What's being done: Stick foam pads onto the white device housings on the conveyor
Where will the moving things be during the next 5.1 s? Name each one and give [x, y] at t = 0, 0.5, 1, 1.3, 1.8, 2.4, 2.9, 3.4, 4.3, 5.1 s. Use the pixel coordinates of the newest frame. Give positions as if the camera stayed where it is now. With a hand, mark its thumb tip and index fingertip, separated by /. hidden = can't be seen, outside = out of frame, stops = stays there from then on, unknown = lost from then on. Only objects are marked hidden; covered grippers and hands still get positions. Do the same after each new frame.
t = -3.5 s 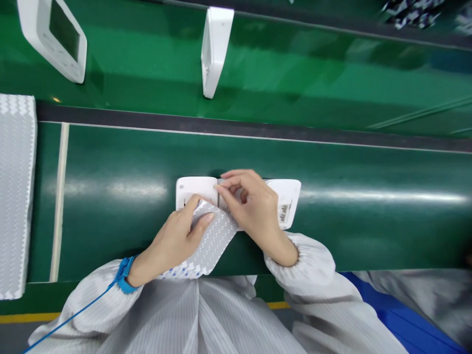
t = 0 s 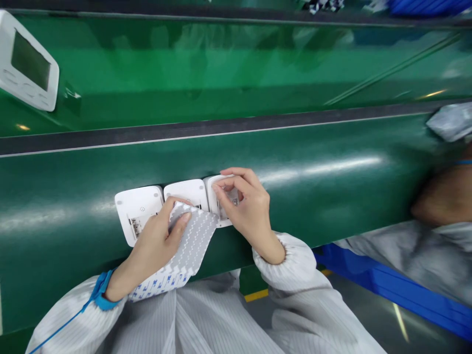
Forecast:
sheet of foam pads: [184, 251] [183, 253] [159, 281] [156, 285] [132, 288] [114, 297] [117, 289] [119, 292] [131, 286] [137, 290]
left hand: [187, 213]/[189, 210] [187, 215]/[190, 210] [169, 259]/[161, 238] [168, 255]/[155, 245] [150, 264]/[151, 253] [125, 271]/[125, 266] [125, 265]/[125, 259] [127, 265]/[126, 261] [138, 263]/[130, 227] [152, 269]/[149, 222]
right hand: [219, 184]/[218, 188] [212, 212]/[213, 216] [246, 179]/[245, 182] [249, 178]/[250, 183] [158, 256]/[153, 258] [136, 265]/[134, 265] [141, 245]/[137, 249] [146, 259]/[143, 260] [168, 229]/[177, 223] [168, 239]/[161, 240]

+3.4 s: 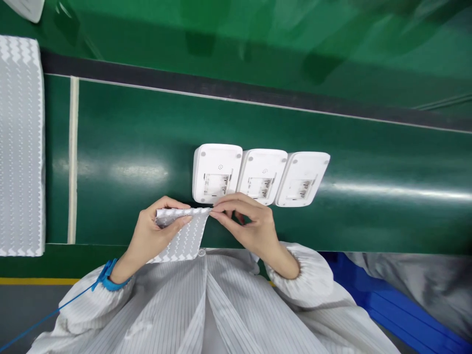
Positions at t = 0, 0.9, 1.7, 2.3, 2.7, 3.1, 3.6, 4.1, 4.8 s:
sheet of foam pads: [183, 236] [194, 234] [194, 239] [192, 241] [187, 224] [181, 223] [184, 219] [208, 232] [212, 231]
white device housing: [217, 174] [217, 174] [217, 174] [217, 174] [205, 172] outside outside stops
left hand: [191, 215]/[189, 212] [203, 216]/[193, 181] [208, 226]/[210, 182] [205, 227]/[204, 176] [198, 213]/[181, 163] [196, 200]/[191, 181] [200, 193]/[197, 185] [231, 211]/[229, 207] [232, 212]/[228, 205]
right hand: [214, 213]/[211, 214] [235, 191]/[247, 188] [232, 202]/[226, 200] [233, 197]/[231, 190] [213, 173]/[223, 140] outside [221, 122]/[215, 118] [253, 215]/[245, 213] [253, 198]/[250, 201]

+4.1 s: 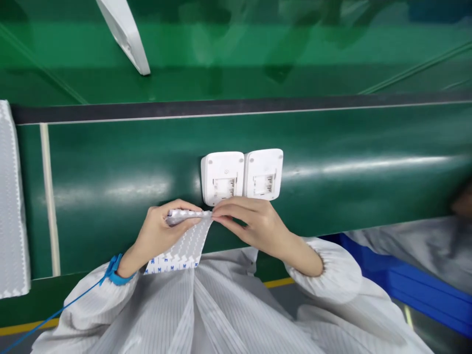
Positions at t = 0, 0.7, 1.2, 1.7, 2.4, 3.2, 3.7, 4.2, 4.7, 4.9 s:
sheet of foam pads: [181, 242] [189, 240] [199, 236] [206, 235] [210, 234] [215, 234] [226, 234] [232, 233] [239, 232] [238, 231]
white device housing: [223, 178] [223, 178] [223, 178] [223, 178] [237, 11] [258, 21] stops
left hand: [200, 217]/[199, 214] [205, 218]/[202, 212] [215, 217]/[215, 210] [215, 218]/[212, 193] unknown
right hand: [218, 218]/[211, 218] [220, 202]/[217, 205] [238, 202]/[239, 205] [243, 196]/[250, 197] [234, 46]/[231, 10] [253, 205]/[248, 207] [260, 196]/[257, 198] [263, 199]/[266, 201] [277, 197]/[277, 200] [282, 194]/[277, 195]

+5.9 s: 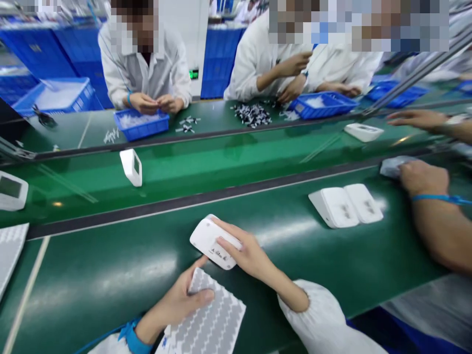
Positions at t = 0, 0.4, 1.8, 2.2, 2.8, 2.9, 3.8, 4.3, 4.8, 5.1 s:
sheet of foam pads: [210, 317] [214, 295] hidden hidden outside outside [147, 338] [152, 341] [167, 333] [167, 332]
white device housing: [215, 242] [214, 158] [190, 160] stops
white device housing: [333, 207] [333, 207] [263, 224] [174, 274] [164, 272] stops
white device housing: [364, 204] [364, 204] [287, 209] [207, 258] [190, 262] stops
left hand: [217, 293]/[212, 254] [219, 303]/[221, 281] unknown
right hand: [218, 237]/[212, 216] [209, 158]/[210, 146] [272, 219]/[295, 201] [195, 270]/[209, 230] [178, 273]/[174, 257] [159, 292]/[149, 291] [151, 269]/[148, 272] [153, 291]/[146, 291] [179, 257]/[178, 260] [178, 257]/[177, 261]

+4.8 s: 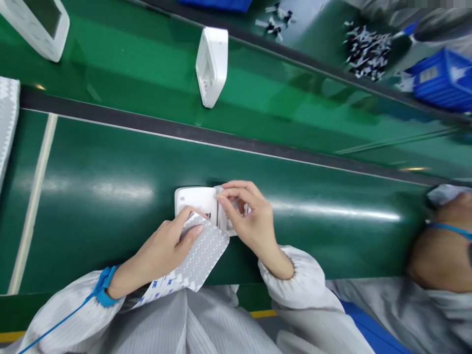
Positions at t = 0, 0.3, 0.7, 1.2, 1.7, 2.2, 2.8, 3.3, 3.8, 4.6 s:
sheet of foam pads: [198, 256] [197, 254] [199, 257] [209, 257] [206, 254] [205, 261] [192, 276] [186, 273] [169, 281] [171, 283]
left hand: [202, 226]/[205, 224] [202, 227]/[207, 222] [207, 228]/[209, 224] [213, 228]/[211, 230] [210, 226]/[213, 223] [211, 230]/[212, 229] [201, 253]/[191, 244] [193, 257]/[193, 239] [177, 261]/[176, 250] [184, 261]/[184, 252]
right hand: [223, 197]/[219, 199] [222, 197]/[219, 200] [213, 222]/[211, 223] [235, 202]/[233, 205] [234, 197]/[232, 200] [229, 221]/[228, 224] [259, 194]/[255, 196] [220, 236]/[222, 236] [195, 244]/[193, 245] [195, 257]/[194, 258]

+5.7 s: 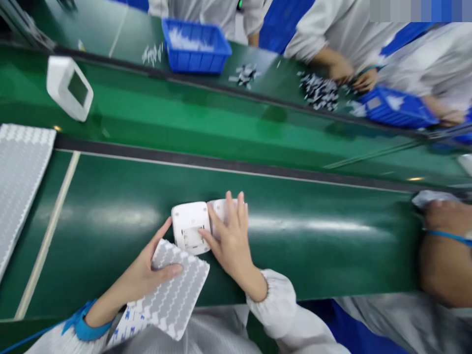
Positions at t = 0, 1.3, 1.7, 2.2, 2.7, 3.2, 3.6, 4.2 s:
sheet of foam pads: [171, 290] [190, 285] [191, 286] [191, 290] [203, 284] [202, 283] [200, 272] [197, 243]
white device housing: [191, 227] [151, 105] stops
white device housing: [227, 216] [227, 216] [227, 216] [227, 216] [227, 216] [227, 216] [230, 214] [256, 124]
left hand: [180, 259]/[166, 220] [209, 254]/[211, 248] [208, 259]/[208, 248] [209, 258]/[211, 252] [218, 260]/[223, 248] [218, 261]/[222, 246] [225, 250]/[210, 205] [218, 230]/[217, 217]
right hand: [201, 229]/[205, 208] [227, 247]/[227, 249] [229, 244]/[224, 244] [229, 249]/[229, 250] [247, 245]/[245, 247] [246, 241]/[250, 246] [238, 220]/[246, 197] [259, 126]/[267, 112]

